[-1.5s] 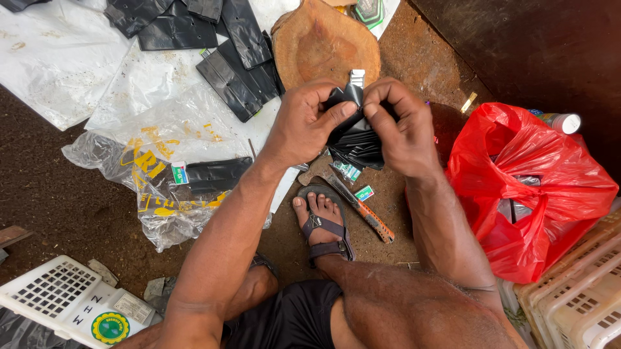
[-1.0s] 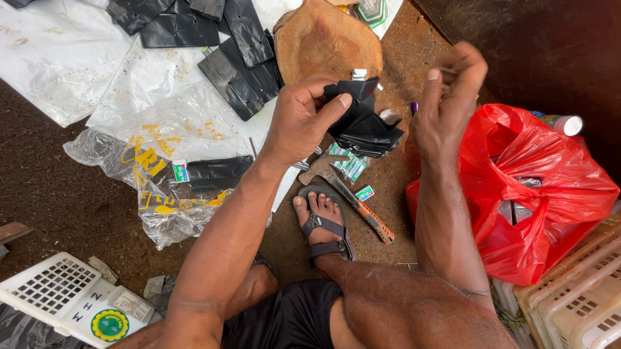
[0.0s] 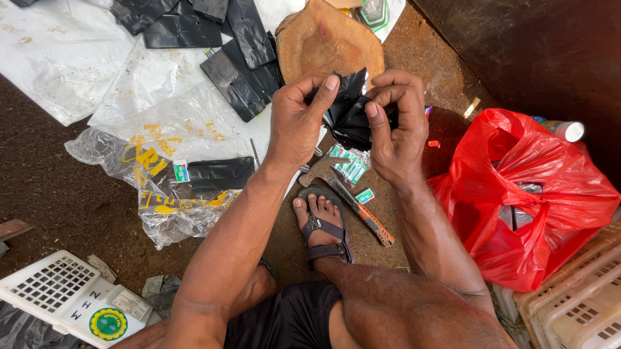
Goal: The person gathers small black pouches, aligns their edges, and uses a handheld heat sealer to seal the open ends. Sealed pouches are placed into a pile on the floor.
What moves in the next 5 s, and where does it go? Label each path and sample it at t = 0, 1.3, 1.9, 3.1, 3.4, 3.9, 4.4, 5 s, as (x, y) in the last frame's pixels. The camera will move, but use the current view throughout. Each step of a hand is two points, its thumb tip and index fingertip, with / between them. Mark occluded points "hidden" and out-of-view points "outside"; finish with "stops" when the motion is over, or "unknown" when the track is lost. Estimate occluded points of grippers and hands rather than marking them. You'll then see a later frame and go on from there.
left hand: (335, 81)/(344, 90) (344, 102)/(345, 97) (341, 100)/(348, 96) (323, 86)/(338, 92) (337, 101)/(347, 92) (330, 97)/(319, 78) (332, 101)/(321, 95) (313, 87)/(314, 82)
right hand: (369, 106)/(378, 110) (355, 104)/(361, 104) (363, 97)/(366, 95) (359, 95)/(352, 92) (348, 101)/(359, 104) (357, 96)/(359, 103) (325, 120)/(344, 112) (358, 108)/(367, 94)

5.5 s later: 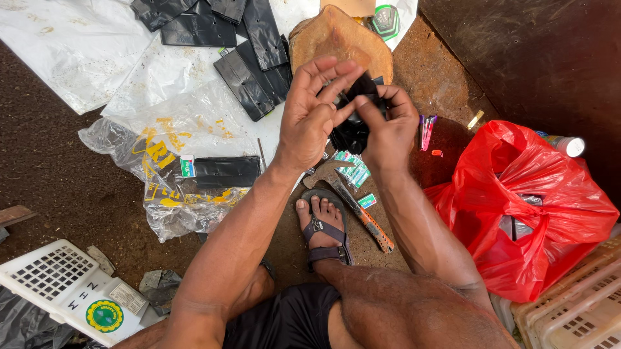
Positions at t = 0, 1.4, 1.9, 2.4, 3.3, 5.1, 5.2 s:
stack of black plastic pouches: (355, 114) (355, 121) (342, 89) (317, 107) (310, 81) (203, 28) (205, 31)
orange-tipped metal stapler: (320, 153) (320, 153) (320, 153) (320, 153) (320, 153) (292, 115) (297, 112)
left hand: (329, 116)/(333, 67) (356, 132)/(348, 113) (332, 76)/(329, 73) (307, 86)/(332, 74) (310, 88)/(264, 38) (165, 9)/(156, 9) (188, 12)/(176, 1)
right hand: (360, 97)/(367, 92) (395, 123)/(390, 77) (352, 109)/(342, 96) (332, 147)/(329, 115) (323, 106)/(320, 81) (292, 128)/(300, 114) (295, 129)/(306, 114)

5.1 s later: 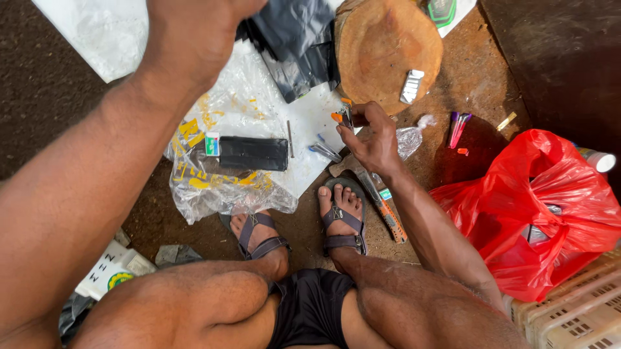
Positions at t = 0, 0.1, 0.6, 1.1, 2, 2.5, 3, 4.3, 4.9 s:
stack of black plastic pouches: (291, 24) (295, 29) (345, 51) (352, 69) (341, 101) (335, 101) (339, 101) (332, 83) (329, 76)
orange-tipped metal stapler: (344, 115) (354, 115) (416, 128) (446, 147) (462, 191) (445, 171) (464, 189) (455, 203) (447, 208)
left hand: (256, 1)/outside (282, 7)/outside (339, 40)/outside (349, 63)/(359, 9) (336, 101)/(347, 45) (330, 98)/(339, 45) (332, 101)/(342, 48) (351, 136)/(355, 61) (343, 121)/(350, 47)
right hand: (341, 128)/(351, 114) (347, 130)/(360, 117) (392, 129)/(413, 120) (406, 144)/(423, 130) (445, 159)/(414, 143) (432, 140)/(401, 133) (432, 154)/(408, 132) (370, 133)/(372, 132) (360, 142)/(371, 125)

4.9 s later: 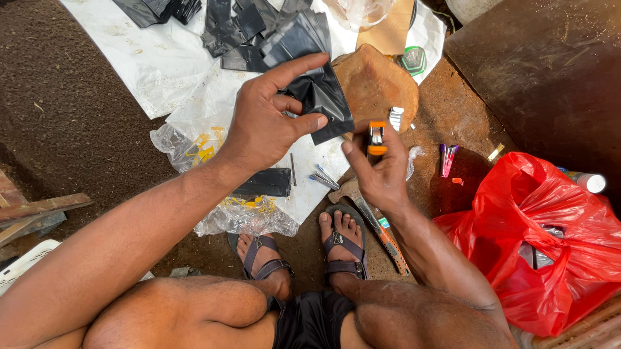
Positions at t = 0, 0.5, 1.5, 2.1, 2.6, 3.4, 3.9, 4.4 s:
stack of black plastic pouches: (310, 82) (304, 75) (327, 82) (327, 87) (324, 88) (318, 99) (306, 96) (303, 89)
orange-tipped metal stapler: (376, 140) (348, 139) hidden hidden (297, 159) (447, 130) (421, 145) (421, 145)
blue-tipped metal stapler: (324, 178) (324, 178) (324, 178) (324, 178) (324, 178) (324, 178) (319, 168) (339, 158)
left hand: (325, 120)/(325, 59) (319, 112)/(312, 46) (328, 133)/(343, 67) (331, 136)/(345, 71) (330, 136)/(340, 72) (321, 131)/(323, 74) (312, 126)/(309, 66) (309, 120)/(303, 52)
right hand: (344, 143)/(353, 129) (345, 148)/(358, 125) (360, 156)/(340, 132) (356, 156)/(343, 137) (356, 157)/(342, 140) (437, 130)/(449, 131) (319, 182)/(329, 163) (336, 169)/(332, 149)

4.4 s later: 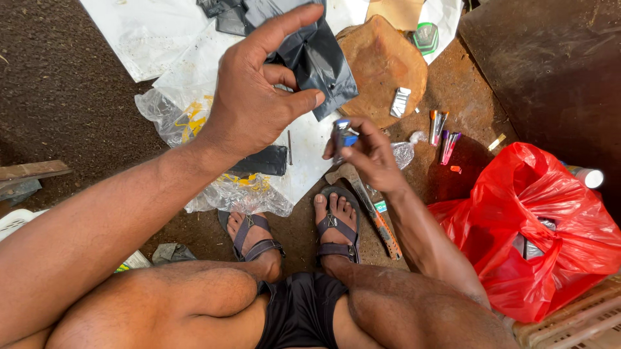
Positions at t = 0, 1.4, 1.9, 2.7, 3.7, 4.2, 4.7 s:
stack of black plastic pouches: (312, 56) (341, 69) stops
blue-tipped metal stapler: (343, 139) (362, 141) (362, 138) (376, 131) (354, 147) stops
left hand: (317, 92)/(316, 11) (342, 114)/(360, 47) (342, 119)/(363, 44) (342, 121)/(362, 43) (340, 102)/(359, 46) (341, 105)/(363, 49) (341, 104)/(356, 47)
right hand: (339, 151)/(336, 129) (370, 141)/(352, 119) (369, 137)/(353, 123) (386, 130)/(368, 116) (363, 144)/(346, 131) stops

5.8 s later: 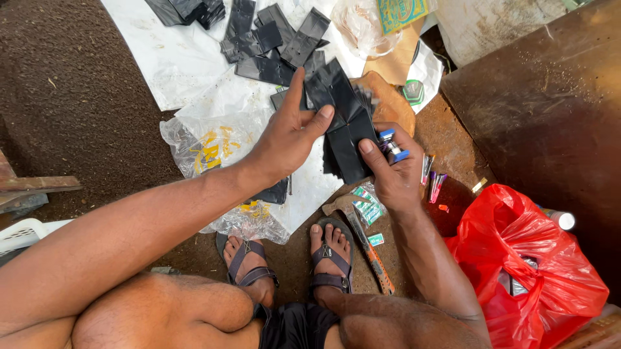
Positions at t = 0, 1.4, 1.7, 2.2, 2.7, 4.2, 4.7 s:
stack of black plastic pouches: (342, 118) (334, 103) (334, 99) (348, 103) (344, 99) stops
blue-tipped metal stapler: (390, 146) (384, 151) (399, 148) (407, 151) (413, 156) (367, 159) (371, 162)
left hand: (332, 107)/(305, 59) (333, 131)/(346, 106) (339, 136)/(345, 93) (348, 128)/(359, 97) (347, 137)/(356, 91) (349, 142)/(363, 91) (351, 146)/(362, 97)
right hand: (362, 143)/(362, 135) (364, 134)/(368, 134) (365, 141)/(368, 142) (396, 141)/(387, 135) (384, 145)/(383, 154) (374, 161)/(356, 145) (381, 162)/(362, 150)

